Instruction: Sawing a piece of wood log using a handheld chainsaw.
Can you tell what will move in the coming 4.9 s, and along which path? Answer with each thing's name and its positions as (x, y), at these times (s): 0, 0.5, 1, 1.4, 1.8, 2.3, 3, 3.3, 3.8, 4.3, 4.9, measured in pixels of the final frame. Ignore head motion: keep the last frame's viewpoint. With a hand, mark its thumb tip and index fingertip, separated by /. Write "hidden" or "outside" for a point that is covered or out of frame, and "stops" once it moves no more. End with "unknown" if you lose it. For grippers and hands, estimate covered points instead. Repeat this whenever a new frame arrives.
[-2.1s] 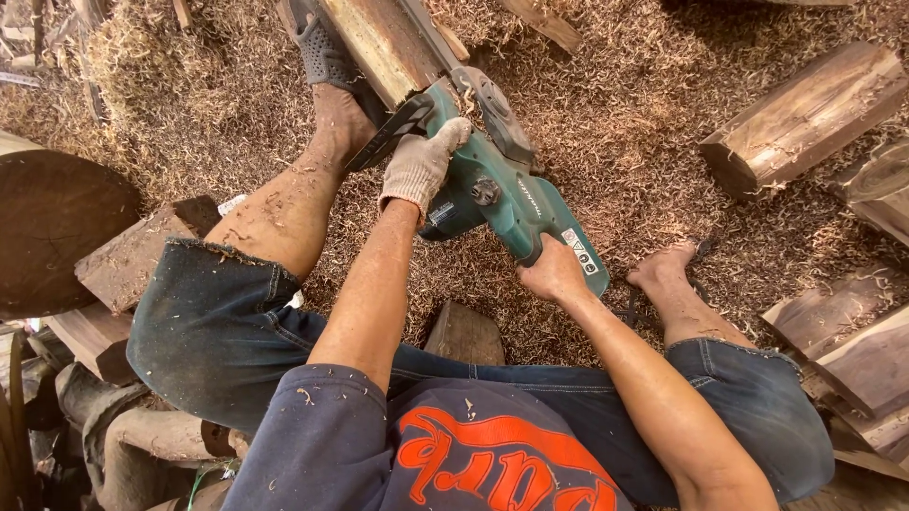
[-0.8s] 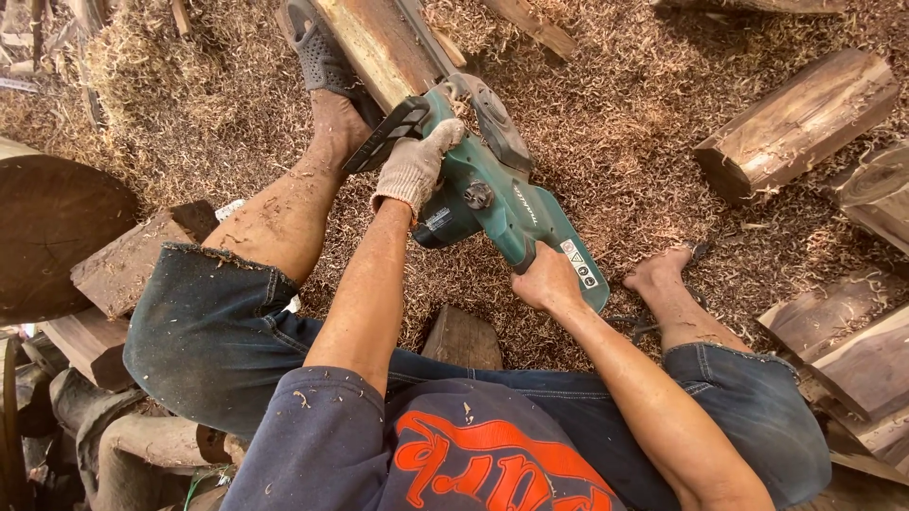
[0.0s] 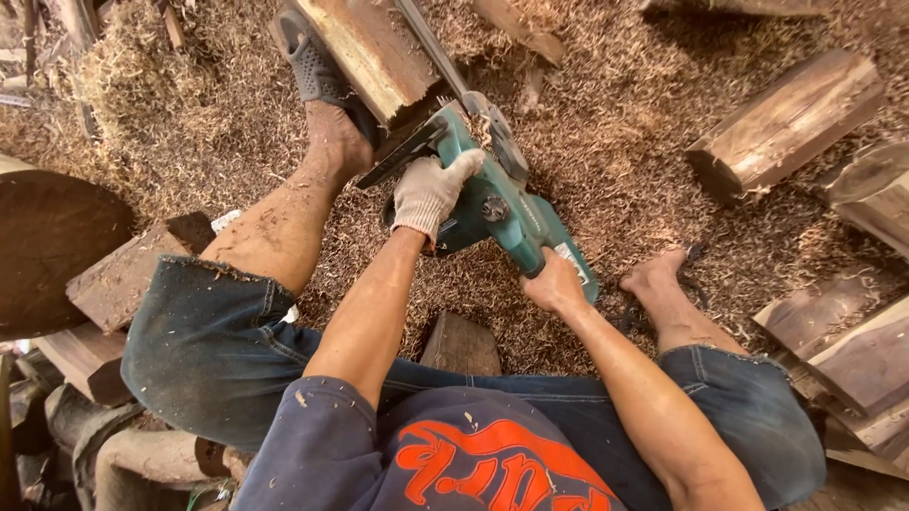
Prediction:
teal electric chainsaw: (494, 192) (507, 201) (505, 206) (507, 203) (510, 203) (529, 228) (513, 273) stops
faceted brown log with pale streaks: (372, 51) (372, 51) (372, 51) (372, 51) (372, 51) (372, 51) (400, 50) (397, 48) (460, 26) (393, 63) (395, 59)
left hand: (482, 156)/(454, 182) (506, 188)/(486, 203) (493, 189)/(478, 202) (501, 182)/(475, 202) (499, 175)/(472, 196) (530, 239)/(503, 237) (443, 178)/(437, 204) (391, 117)/(376, 133) (453, 55)/(433, 73) (385, 81)/(326, 80) (381, 75)/(373, 109)
right hand: (527, 286)/(535, 260) (520, 289)/(542, 269) (526, 279)/(542, 270) (529, 283)/(545, 268) (547, 290)/(548, 269) (548, 330)/(568, 306) (406, 134)/(460, 65) (404, 126)/(449, 45) (455, 43)/(499, 9) (414, 100)/(452, 67) (501, 145)/(521, 106)

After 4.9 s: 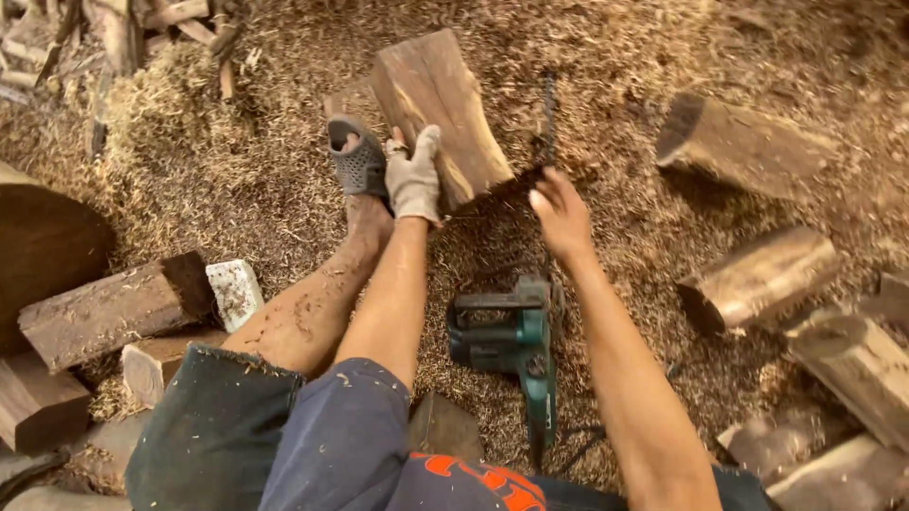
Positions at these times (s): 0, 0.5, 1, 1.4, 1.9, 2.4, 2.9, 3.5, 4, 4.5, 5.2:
teal electric chainsaw: (530, 324) (545, 325) (538, 316) (530, 275) (507, 269) (505, 269) (502, 269) (499, 267) stops
left hand: (432, 129)/(413, 156) (563, 332)/(534, 326) (562, 324)/(535, 326) (533, 264)/(509, 275) (499, 249)/(475, 269) (502, 244)/(480, 268) (498, 238)/(470, 265) (500, 228)/(473, 252) (498, 227)/(484, 246) (498, 220)/(475, 237) (502, 215)/(464, 232)
right hand: (533, 198)/(550, 169) (593, 344)/(613, 314) (553, 387)/(583, 383) (548, 382)/(569, 355) (522, 349)/(542, 338) (518, 348)/(538, 338) (512, 353)/(534, 341) (503, 356)/(532, 342) (499, 356)/(529, 342) stops

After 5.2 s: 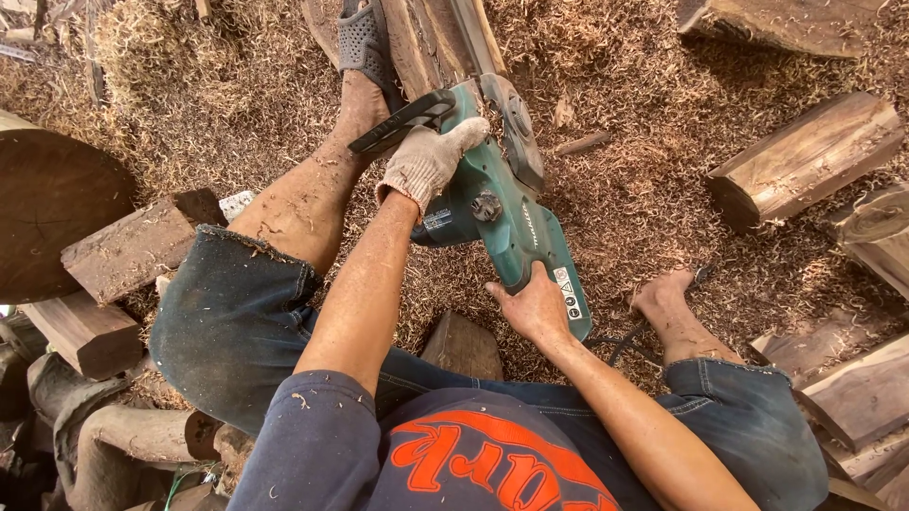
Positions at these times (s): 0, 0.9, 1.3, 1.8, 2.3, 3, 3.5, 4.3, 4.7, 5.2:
teal electric chainsaw: (496, 189) (499, 182) (497, 175) (499, 173) (502, 169) (518, 171) (511, 184) (516, 184) (519, 180) (520, 190)
left hand: (486, 125)/(453, 151) (481, 111)/(473, 127) (474, 104)/(468, 119) (477, 103)/(446, 115) (481, 96)/(450, 111) (502, 99)/(458, 114) (497, 125)/(444, 146) (499, 119)/(451, 132) (503, 111)/(459, 136) (505, 130)/(449, 141)
right hand: (488, 287)/(525, 277) (479, 295)/(525, 277) (475, 296)/(523, 273) (473, 298)/(523, 273) (472, 300)/(522, 275) (486, 285)/(525, 269) (499, 281)/(520, 262) (489, 291)/(516, 282) (489, 291)/(518, 284) (503, 289)/(523, 273)

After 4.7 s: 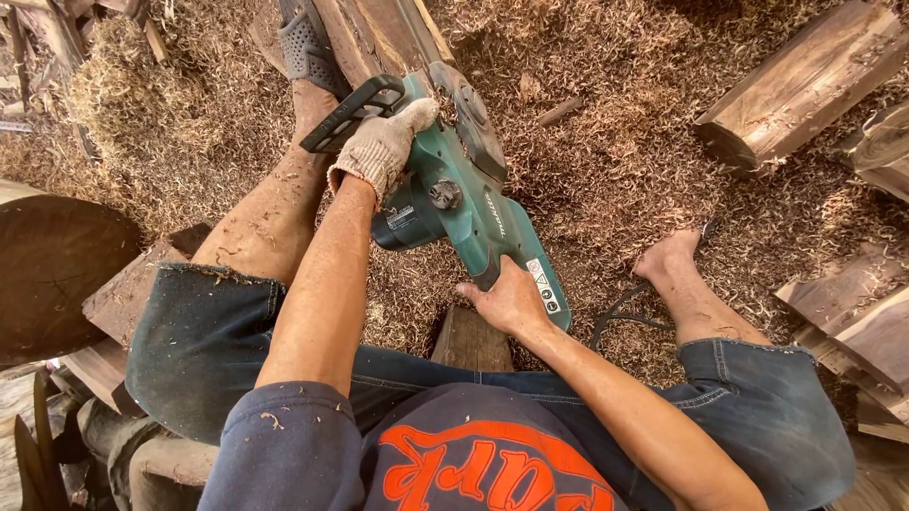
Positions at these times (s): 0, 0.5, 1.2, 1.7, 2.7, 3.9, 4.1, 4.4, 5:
teal electric chainsaw: (456, 177) (467, 184) (467, 192) (465, 196) (460, 274) (462, 272) (462, 272) (462, 272) (499, 222)
faceted brown log with pale streaks: (372, 40) (372, 40) (372, 40) (372, 40) (319, 22) (318, 44) (322, 47) (301, 41) (277, 34)
left hand: (433, 101)/(400, 131) (442, 119)/(394, 137) (445, 127)/(400, 150) (447, 135)/(412, 163) (437, 194)/(424, 220) (318, 63)/(290, 73) (331, 65)/(287, 93) (339, 52)/(292, 71) (547, 230)/(508, 224)
right hand: (459, 289)/(491, 275) (480, 281)/(501, 260) (485, 283)/(502, 256) (485, 287)/(503, 260) (349, 97)/(402, 7) (379, 59)/outside (379, 55)/outside (486, 163)/(503, 118) (512, 278)/(545, 220)

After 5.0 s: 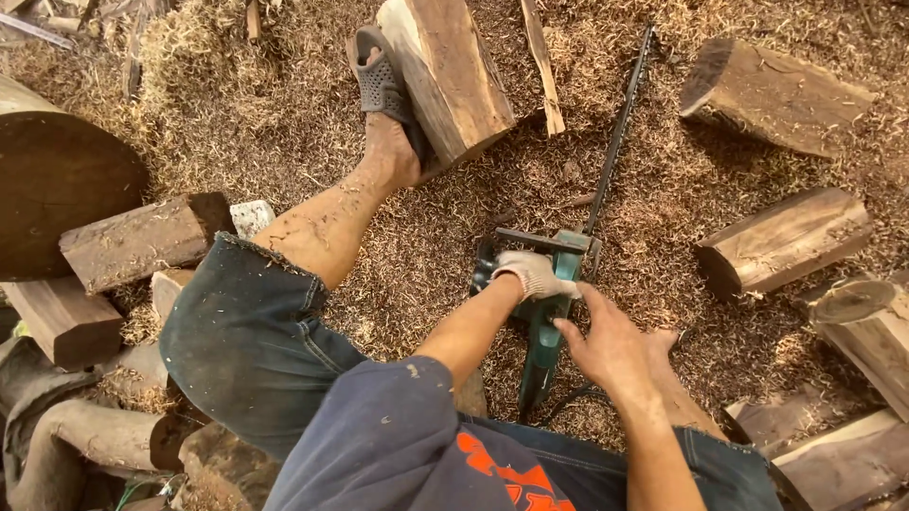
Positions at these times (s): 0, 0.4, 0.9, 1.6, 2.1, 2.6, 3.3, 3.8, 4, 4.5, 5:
teal electric chainsaw: (557, 277) (547, 288) (525, 249) (512, 240) (512, 236) (514, 232) stops
left hand: (581, 296)/(540, 285) (575, 305)/(539, 297) (520, 227)/(499, 235) (508, 211)/(475, 236) (490, 243)/(472, 218) (487, 242)/(476, 223) (484, 238)/(472, 220) (481, 238)/(478, 222) (482, 237)/(478, 220) (480, 237)/(474, 218) (485, 237)/(463, 214)
right hand: (559, 324)/(591, 285) (549, 346)/(584, 324) (520, 336)/(551, 315) (518, 321)/(537, 308) (526, 324)/(535, 309) (523, 322)/(534, 308) (522, 318)/(538, 305) (513, 317)/(538, 306) (511, 316)/(538, 308) (501, 317)/(536, 308) (502, 314)/(538, 307)

